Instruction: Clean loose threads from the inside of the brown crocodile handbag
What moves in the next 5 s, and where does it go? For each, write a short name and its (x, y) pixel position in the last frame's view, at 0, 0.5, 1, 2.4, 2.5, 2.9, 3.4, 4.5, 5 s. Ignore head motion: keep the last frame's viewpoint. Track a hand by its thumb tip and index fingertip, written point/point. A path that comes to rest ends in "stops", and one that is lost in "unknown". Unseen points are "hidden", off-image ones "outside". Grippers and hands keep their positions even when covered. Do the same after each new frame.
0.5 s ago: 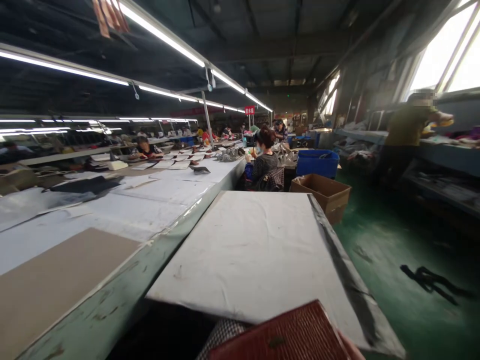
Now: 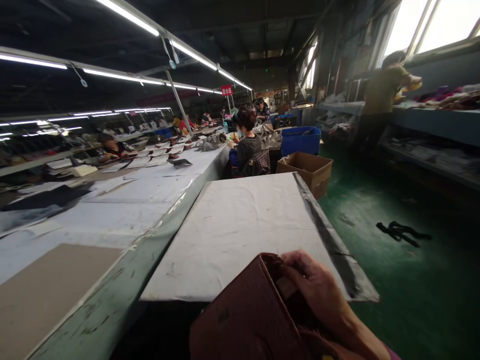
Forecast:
brown crocodile handbag: (253, 315) (222, 347) outside outside outside outside outside outside outside
right hand: (283, 266)/(284, 271) (231, 295)/(233, 298) (193, 354)/outside outside outside (180, 356)/(182, 354) (184, 343)/(186, 345) (173, 349)/outside (170, 358)/outside

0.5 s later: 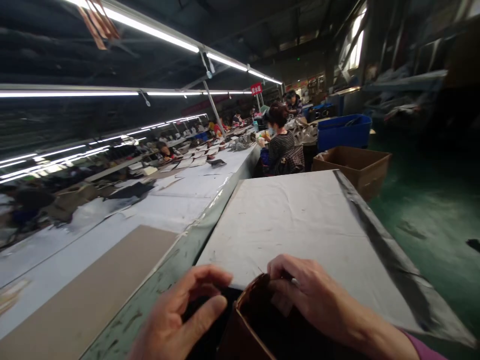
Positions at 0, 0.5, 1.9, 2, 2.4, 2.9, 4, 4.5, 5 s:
brown crocodile handbag: (270, 328) outside outside outside outside outside outside outside outside
right hand: (274, 284)/(277, 287) (241, 327)/(242, 334) (234, 333)/(228, 348) (237, 331)/(229, 345) (232, 324)/(234, 323) (234, 315)/(236, 317) (227, 317)/(227, 333) (226, 323)/(235, 343) (225, 323)/(225, 342)

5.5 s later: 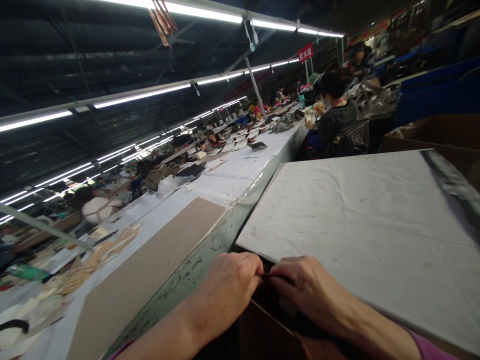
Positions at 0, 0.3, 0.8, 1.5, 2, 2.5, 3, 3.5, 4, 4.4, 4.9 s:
brown crocodile handbag: (281, 329) (282, 328) (284, 324) (284, 325) (286, 324) (288, 322) (296, 308) (295, 307) (291, 319) (293, 322) (295, 322)
left hand: (257, 277)/(259, 284) (253, 279)/(257, 285) (265, 282)/(261, 274) (256, 274)/(259, 281) (258, 279)/(259, 282) (265, 286)/(264, 271) (268, 273)/(268, 265) (267, 265)/(269, 272) (263, 279)/(263, 280) (265, 285)/(267, 285) (266, 287)/(269, 287)
right hand: (274, 279)/(272, 294) (274, 279)/(270, 291) (275, 276)/(273, 287) (274, 278)/(270, 285) (276, 277)/(270, 279) (280, 278)/(278, 277) (293, 278)/(288, 272) (292, 277)/(287, 274) (290, 283)/(283, 278) (290, 282)/(284, 277) (287, 279)/(286, 276)

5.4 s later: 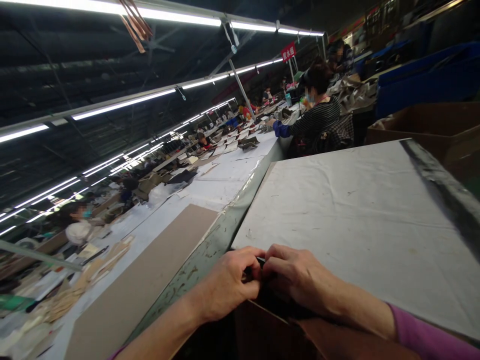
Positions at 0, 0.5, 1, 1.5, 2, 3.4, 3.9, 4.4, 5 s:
brown crocodile handbag: (287, 326) (283, 324) (283, 323) (283, 323) (282, 325) (294, 331) (289, 326) (286, 325) (287, 313)
left hand: (257, 284)/(259, 287) (250, 286)/(254, 283) (247, 282)/(252, 282) (251, 281)/(252, 282) (261, 294)/(255, 284) (260, 286)/(259, 290) (269, 293)/(268, 290) (255, 291)/(257, 287) (255, 280)/(258, 281)
right hand: (271, 282)/(265, 279) (267, 281)/(264, 282) (267, 279)/(264, 281) (271, 280)/(268, 279) (268, 284)/(270, 265) (312, 304)/(316, 330) (269, 293)/(277, 304) (267, 291)/(274, 302) (271, 285)/(266, 293)

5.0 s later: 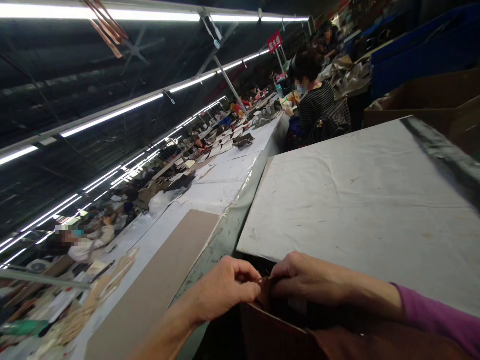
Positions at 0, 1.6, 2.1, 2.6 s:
brown crocodile handbag: (300, 328) hidden hidden (260, 329)

